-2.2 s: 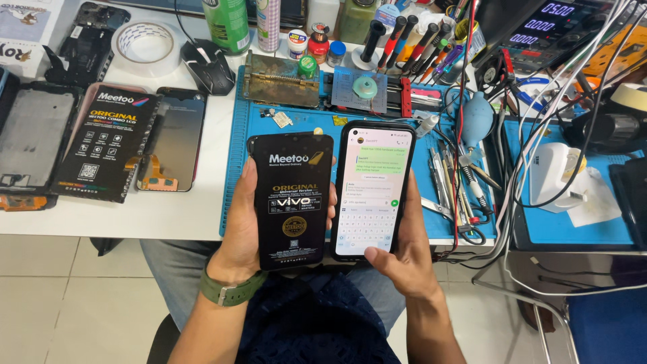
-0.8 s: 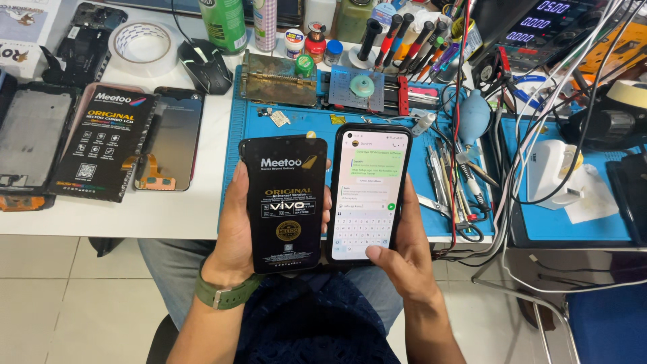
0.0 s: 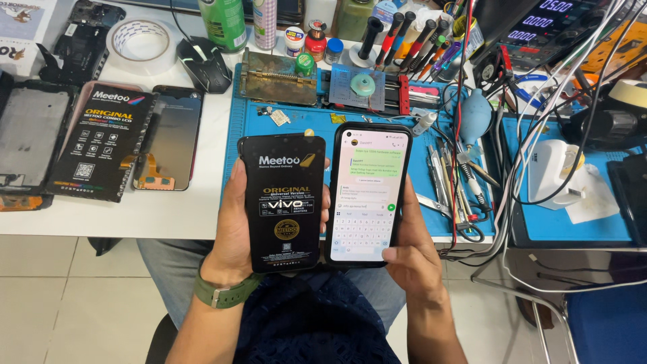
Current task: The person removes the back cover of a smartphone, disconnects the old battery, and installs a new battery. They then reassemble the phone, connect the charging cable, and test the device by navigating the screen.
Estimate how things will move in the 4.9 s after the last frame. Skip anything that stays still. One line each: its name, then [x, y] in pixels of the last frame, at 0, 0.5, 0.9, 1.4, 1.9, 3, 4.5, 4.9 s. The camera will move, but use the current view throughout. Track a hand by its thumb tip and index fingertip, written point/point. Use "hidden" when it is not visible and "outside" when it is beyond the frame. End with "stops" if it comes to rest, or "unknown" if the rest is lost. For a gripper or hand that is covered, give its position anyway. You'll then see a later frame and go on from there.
black Meetoo Vivo replacement phone screen: [283, 202] [286, 202] [288, 202] [289, 203] [292, 205] [291, 205] [295, 200] [297, 200]
left hand: [239, 167]/[324, 167] [245, 168]/[327, 171] [247, 169]/[328, 172] [248, 170]/[330, 171] [253, 171]/[331, 175] [250, 170]/[331, 172] [256, 166]/[334, 170] [262, 167]/[334, 177]
right hand: [385, 256]/[403, 180] [382, 244]/[407, 180] [365, 245]/[404, 175] [374, 244]/[410, 181] [356, 237]/[407, 179] [365, 246]/[407, 179] [351, 238]/[402, 172] [398, 218]/[410, 182]

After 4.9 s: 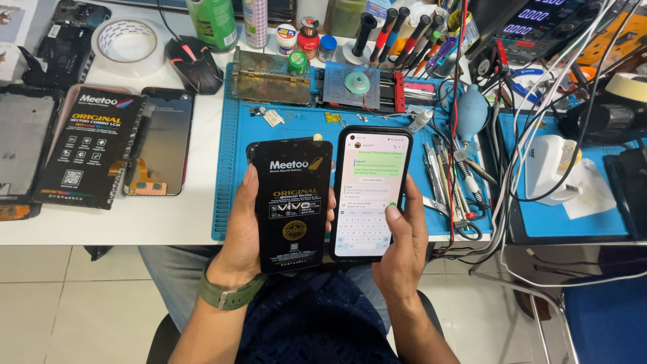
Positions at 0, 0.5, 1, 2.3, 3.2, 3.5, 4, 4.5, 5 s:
smartphone in a black case: [370, 196] [366, 198] [367, 198] [381, 189] [377, 191] [379, 192] [379, 192] [376, 192] [372, 192]
left hand: [254, 173]/[329, 180] [246, 171]/[327, 172] [249, 169]/[329, 173] [268, 167]/[344, 173] [262, 166]/[340, 174] [263, 168]/[340, 176] [262, 168]/[340, 176] [261, 169]/[337, 177] [257, 170]/[333, 181]
right hand: [395, 221]/[406, 183] [374, 266]/[399, 180] [374, 264]/[399, 179] [387, 227]/[415, 176] [365, 252]/[408, 169] [360, 257]/[413, 173] [354, 257]/[411, 171] [350, 257]/[408, 171] [360, 255]/[404, 173]

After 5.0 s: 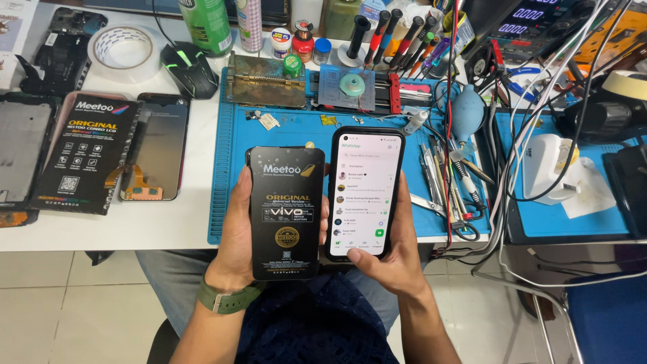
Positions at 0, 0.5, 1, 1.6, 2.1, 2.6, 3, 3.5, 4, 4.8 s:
black Meetoo Vivo replacement phone screen: [286, 212] [303, 222] [303, 224] [293, 215] [280, 214] [279, 214] [294, 217] [294, 216] [278, 202] [276, 205]
smartphone in a black case: [364, 194] [375, 203] [376, 203] [365, 197] [358, 195] [358, 194] [363, 195] [364, 194] [354, 182] [352, 184]
left hand: [248, 175]/[325, 184] [271, 188]/[339, 188] [272, 189]/[329, 191] [259, 178]/[328, 185] [244, 176]/[315, 186] [244, 175]/[313, 187] [261, 182]/[323, 191] [261, 183]/[321, 189] [240, 166]/[317, 172] [234, 165]/[313, 172]
right hand: [352, 258]/[396, 175] [410, 195]/[379, 176] [411, 181]/[374, 186] [410, 209]/[394, 179] [374, 242]/[388, 173] [367, 238]/[384, 171] [412, 170]/[364, 167] [408, 157]/[360, 165] [395, 208]/[376, 156] [338, 257]/[383, 154]

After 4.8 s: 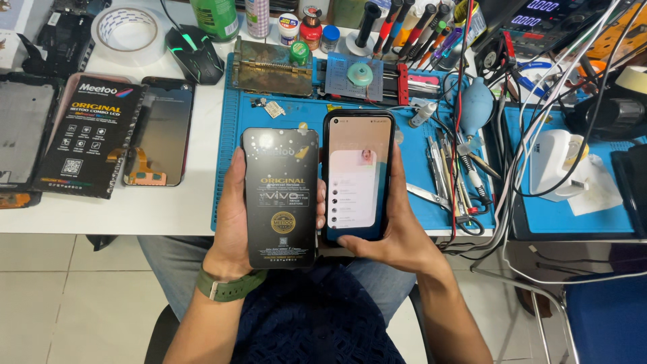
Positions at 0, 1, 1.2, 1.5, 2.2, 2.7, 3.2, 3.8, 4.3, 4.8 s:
black Meetoo Vivo replacement phone screen: [282, 198] [192, 246] [178, 260] [172, 263] [200, 230] [360, 109] [353, 102] [352, 90] [346, 98] [349, 106]
smartphone in a black case: [358, 179] [271, 100] [178, 44] [118, 11] [135, 25] stops
left hand: [241, 157]/[320, 166] [121, 215]/[236, 183] [100, 229]/[223, 193] [92, 233]/[220, 193] [136, 205]/[242, 191] [324, 61]/[402, 95] [333, 57]/[385, 87] [331, 38]/[390, 76] [325, 41]/[388, 83] [330, 53]/[384, 94]
right hand: [344, 253]/[392, 149] [293, 81]/[240, 88] [184, 17]/[147, 45] [93, 18]/outside [140, 38]/[113, 6] [432, 65]/[395, 71] [399, 76]/[388, 117] [404, 49]/[392, 102] [398, 52]/[388, 111] [397, 63]/[385, 121]

